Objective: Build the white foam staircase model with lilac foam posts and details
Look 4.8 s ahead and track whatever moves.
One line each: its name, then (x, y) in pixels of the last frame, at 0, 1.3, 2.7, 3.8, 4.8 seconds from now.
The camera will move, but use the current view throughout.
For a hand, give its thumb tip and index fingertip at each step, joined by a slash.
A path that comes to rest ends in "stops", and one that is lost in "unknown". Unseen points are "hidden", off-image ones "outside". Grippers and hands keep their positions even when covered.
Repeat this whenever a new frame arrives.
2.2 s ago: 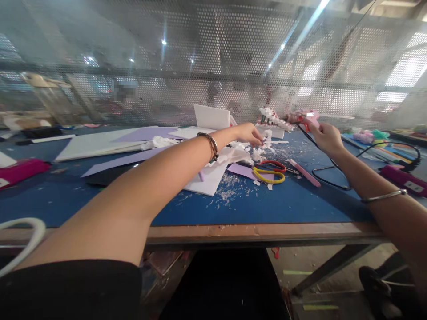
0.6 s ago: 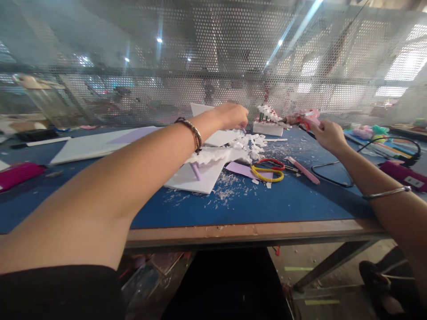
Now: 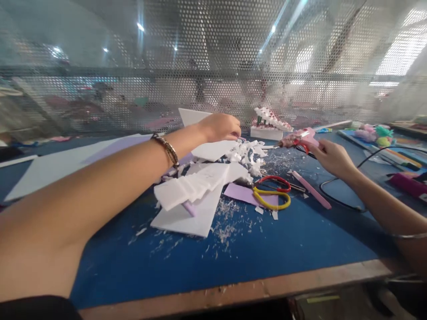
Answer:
pink hot glue gun: (302, 140) (282, 152) (315, 135) (308, 132) (303, 133)
small lilac foam post: (238, 140) (253, 148) (254, 172) (263, 136) (262, 130)
crumpled white scrap: hidden hidden (255, 165) (266, 145) (265, 140)
left hand: (238, 140)/(236, 140) (249, 148)/(248, 152) (249, 172)/(249, 171) (267, 141)/(266, 144) (266, 137)/(267, 145)
right hand: (308, 147)/(322, 154) (291, 160)/(291, 160) (322, 146)/(325, 136) (313, 147)/(314, 148) (309, 147)/(309, 150)

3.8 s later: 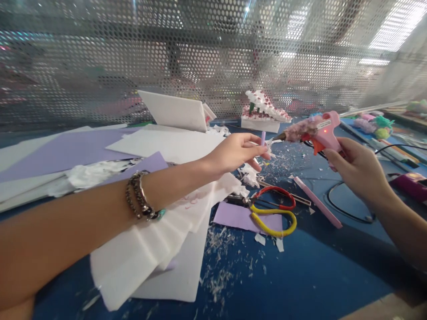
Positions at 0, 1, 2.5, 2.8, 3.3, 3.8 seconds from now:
pink hot glue gun: (318, 132) (313, 133) (311, 135) (309, 136) stops
left hand: (269, 148)/(266, 149) (269, 143)/(268, 151) (262, 150)/(258, 151) (264, 147)/(262, 156) (263, 147)/(262, 144) (263, 153)/(263, 139)
right hand: (325, 151)/(323, 152) (321, 153)/(318, 155) (318, 155)/(315, 158) (315, 158)/(314, 162) stops

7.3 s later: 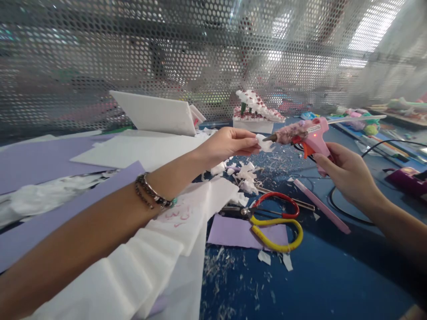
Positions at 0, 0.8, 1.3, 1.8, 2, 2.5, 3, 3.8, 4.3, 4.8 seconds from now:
pink hot glue gun: (307, 134) (308, 133) (311, 130) (311, 130) (311, 131) (309, 131) (309, 132) (307, 132) (307, 133) (314, 129)
white scrap piece: (264, 143) (265, 143) (263, 148) (252, 140) (249, 137) (247, 135) (254, 134) (256, 137) (254, 140) (245, 136)
left hand: (259, 141)/(260, 142) (267, 148)/(266, 151) (267, 150)/(262, 158) (260, 148)/(254, 149) (259, 147)/(261, 142) (256, 141)/(254, 144) (260, 139)/(257, 139) (261, 142)/(262, 142) (262, 143)/(257, 146) (252, 138)/(248, 142)

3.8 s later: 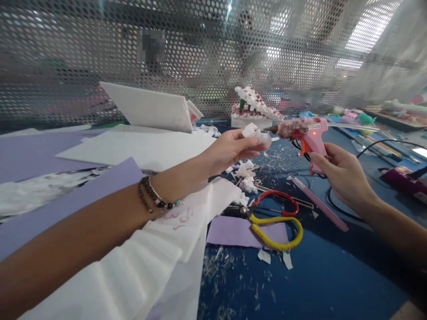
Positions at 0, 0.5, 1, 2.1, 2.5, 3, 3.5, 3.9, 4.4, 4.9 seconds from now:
pink hot glue gun: (307, 131) (308, 131) (314, 128) (311, 132) (311, 132) (318, 129) (316, 138) (311, 142) stops
small lilac foam post: hidden hidden hidden (236, 165) (230, 149) (249, 150) (253, 156) stops
white scrap piece: (256, 134) (254, 138) (245, 134) (243, 143) (243, 143) hidden hidden hidden hidden hidden
left hand: (261, 140)/(262, 140) (262, 140)/(257, 144) (252, 135)/(248, 139) (237, 168)/(238, 168) (232, 156)/(233, 157) (248, 153)/(249, 154) (253, 159)/(254, 160) (255, 164)/(255, 165) stops
right hand: (309, 154)/(307, 154) (310, 154)/(307, 153) (316, 150)/(313, 149) (313, 153)/(312, 153) (313, 152)/(312, 150) (318, 153)/(320, 151) (305, 164)/(330, 165) (304, 167)/(325, 168) stops

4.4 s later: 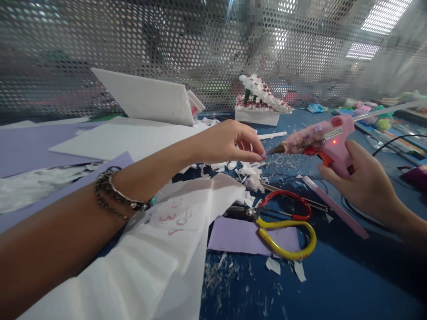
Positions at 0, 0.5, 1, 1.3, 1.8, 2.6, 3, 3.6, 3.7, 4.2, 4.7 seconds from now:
pink hot glue gun: (325, 139) (325, 138) (335, 129) (328, 133) (313, 144) (312, 143) (311, 143) (311, 143) (311, 143) (320, 141) (313, 150)
small lilac foam post: (264, 156) (265, 153) (254, 143) (260, 126) (279, 124) (278, 119) (277, 116) (276, 116) (276, 116) (272, 111) (282, 125)
left hand: (264, 161)/(261, 161) (264, 158)/(262, 159) (259, 146)/(252, 147) (267, 125)/(262, 127) (278, 124)/(278, 126) (274, 118)/(280, 121) (279, 116)/(277, 118) (277, 114)/(274, 120) (277, 114)/(273, 120) (272, 109)/(272, 121) (289, 132)/(280, 132)
right hand: (318, 166)/(344, 167) (317, 165)/(342, 165) (323, 158)/(348, 160) (319, 156)/(329, 160) (310, 165)/(324, 172) (310, 165)/(322, 173) (310, 166)/(321, 173) (311, 165)/(322, 174) (312, 166)/(323, 174) (318, 158)/(329, 170) (316, 157)/(327, 153)

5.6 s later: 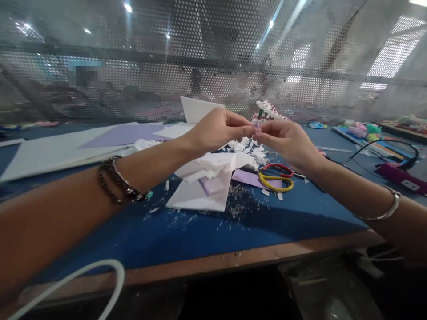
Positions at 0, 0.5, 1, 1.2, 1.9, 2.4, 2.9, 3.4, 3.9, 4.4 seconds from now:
small lilac foam post: (258, 129) (245, 143) (241, 160) (236, 172) (217, 184) (218, 182) (218, 186) (219, 181) (225, 169) (226, 171)
left hand: (256, 133)/(254, 135) (247, 144)/(244, 148) (206, 143)/(208, 146) (204, 162)/(211, 155) (208, 181)/(214, 164) (209, 179)/(215, 162) (211, 186)/(217, 167) (209, 177)/(214, 161) (208, 175)/(213, 161) (214, 173)/(214, 160)
right hand: (251, 136)/(253, 138) (240, 150)/(244, 149) (238, 164)/(243, 165) (233, 175)/(238, 173) (215, 189)/(217, 187) (216, 187)/(218, 186) (216, 191)/(221, 189) (216, 186)/(219, 187) (224, 176)/(226, 175) (224, 174)/(227, 172)

